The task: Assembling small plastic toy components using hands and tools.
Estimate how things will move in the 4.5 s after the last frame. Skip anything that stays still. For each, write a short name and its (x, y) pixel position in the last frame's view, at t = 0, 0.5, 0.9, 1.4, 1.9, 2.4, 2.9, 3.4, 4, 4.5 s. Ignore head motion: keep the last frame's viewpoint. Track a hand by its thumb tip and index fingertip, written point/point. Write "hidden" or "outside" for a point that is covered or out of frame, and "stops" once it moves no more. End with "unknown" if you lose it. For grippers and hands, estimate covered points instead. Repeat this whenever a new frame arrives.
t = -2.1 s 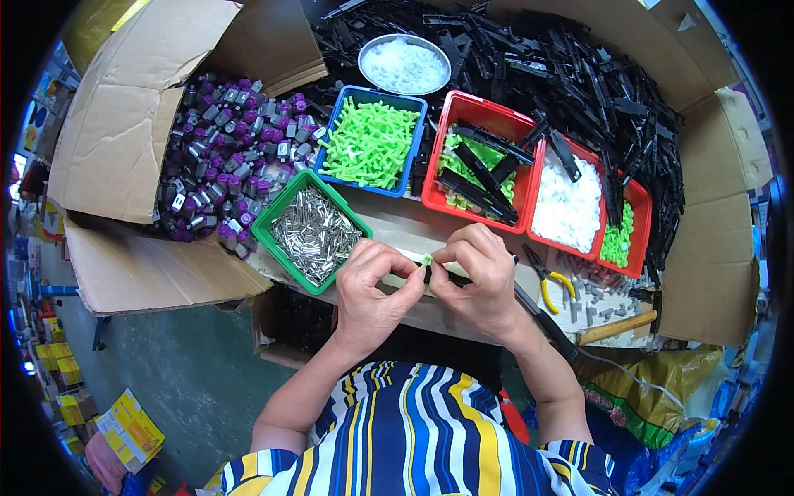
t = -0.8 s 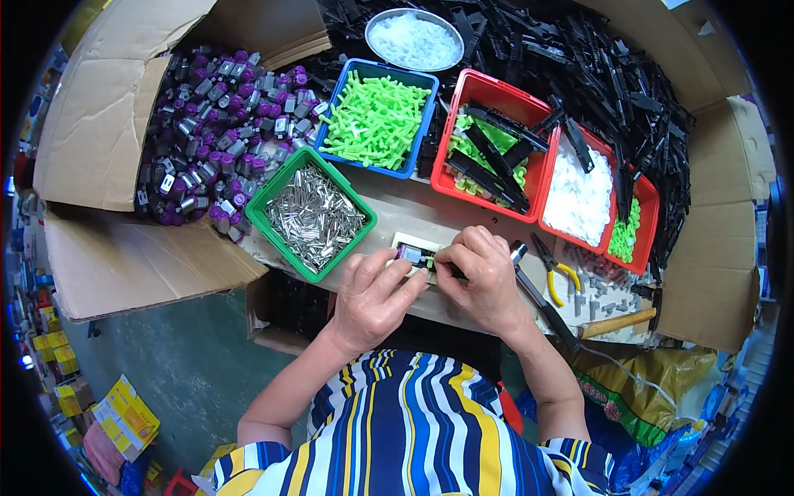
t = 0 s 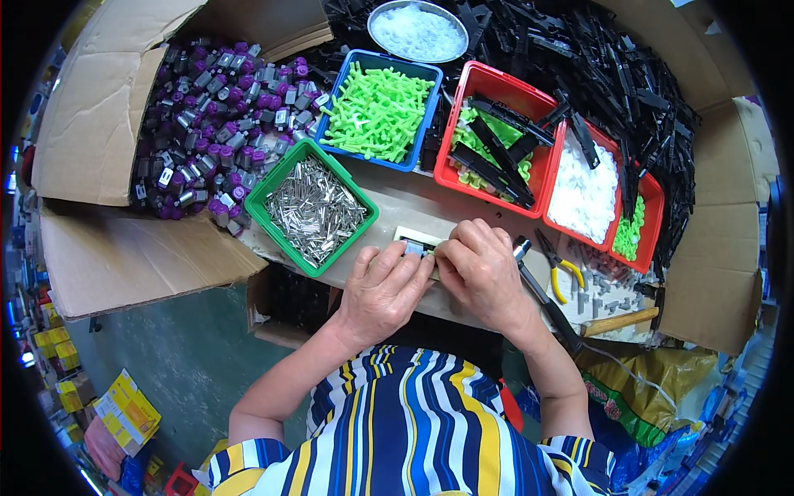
thin metal pin: hidden hidden hidden hidden hidden hidden hidden hidden (327, 206) (456, 279)
left hand: (423, 282)/(428, 260) (422, 284)/(427, 260) (411, 287)/(421, 268) (410, 288)/(420, 268) (416, 284)/(425, 264) (414, 280)/(424, 261) (389, 275)/(394, 261) (323, 226)/(322, 207) (321, 210)/(317, 205) (459, 292)/(457, 284)
right hand: (443, 266)/(444, 256) (443, 262)/(445, 253) (446, 259)/(447, 253) (445, 259)/(447, 253) (444, 261)/(443, 252) (444, 259)/(448, 251) (440, 265)/(441, 258) (524, 223)/(528, 213) (576, 193)/(576, 185) (469, 263)/(469, 254)

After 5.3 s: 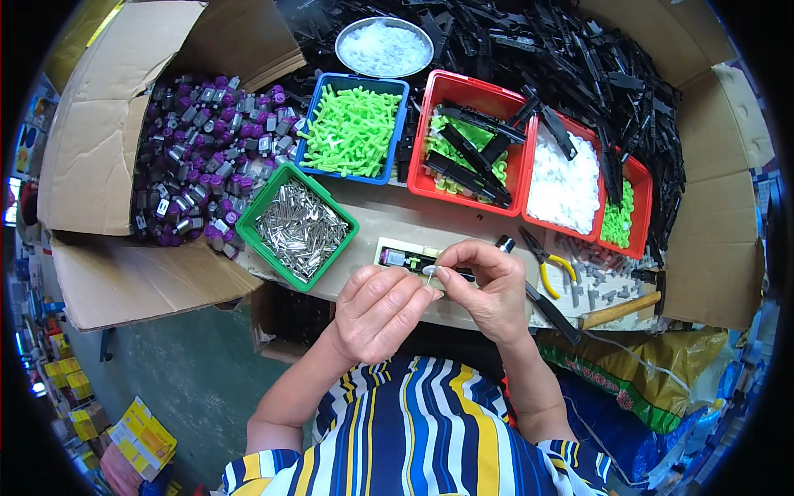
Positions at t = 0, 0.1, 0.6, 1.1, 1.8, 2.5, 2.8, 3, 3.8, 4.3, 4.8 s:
left hand: (430, 301)/(426, 285) (426, 295)/(426, 285) (421, 293)/(417, 280) (413, 288)/(410, 266) (414, 295)/(420, 280) (413, 293)/(420, 280) (413, 293)/(420, 280) (413, 293)/(418, 280) (408, 294)/(419, 275) (392, 293)/(403, 274) (314, 240)/(309, 223)
right hand: (436, 275)/(436, 264) (436, 275)/(437, 265) (439, 281)/(441, 275) (431, 277)/(434, 269) (433, 275)/(436, 267) (434, 276)/(436, 268) (435, 276)/(436, 269) (436, 276)/(436, 268) (435, 278)/(431, 263) (606, 227)/(609, 221) (607, 224)/(608, 222)

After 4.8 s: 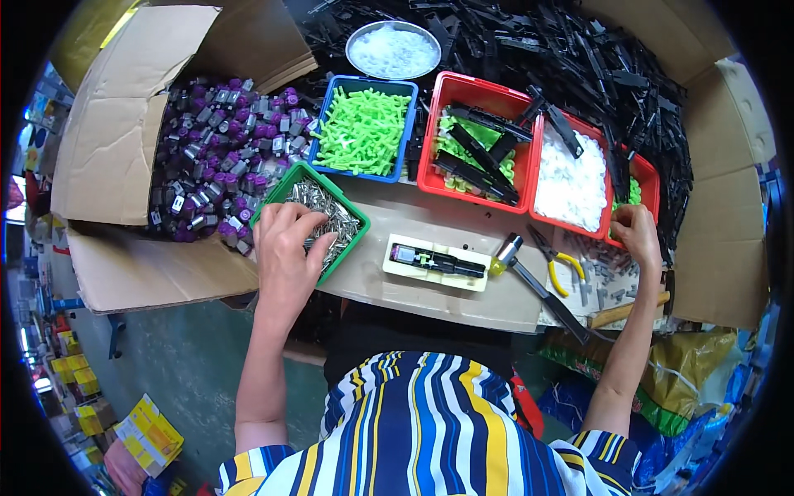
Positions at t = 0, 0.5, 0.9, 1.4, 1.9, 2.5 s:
small green plastic gear: hidden hidden hidden hidden (489, 267) (469, 271)
thin metal pin: hidden (319, 220) (352, 233) (402, 261) (470, 275) (466, 278)
left hand: (327, 237)/(322, 220) (313, 228)/(312, 222) (345, 240)/(342, 233) (395, 267)/(395, 259) (461, 284)/(463, 276) (457, 295)/(465, 285)
right hand: (616, 224)/(618, 223) (619, 220)/(620, 218) (617, 225)/(620, 220) (616, 220)/(618, 218) (495, 266)/(496, 262) (476, 270)/(476, 266)

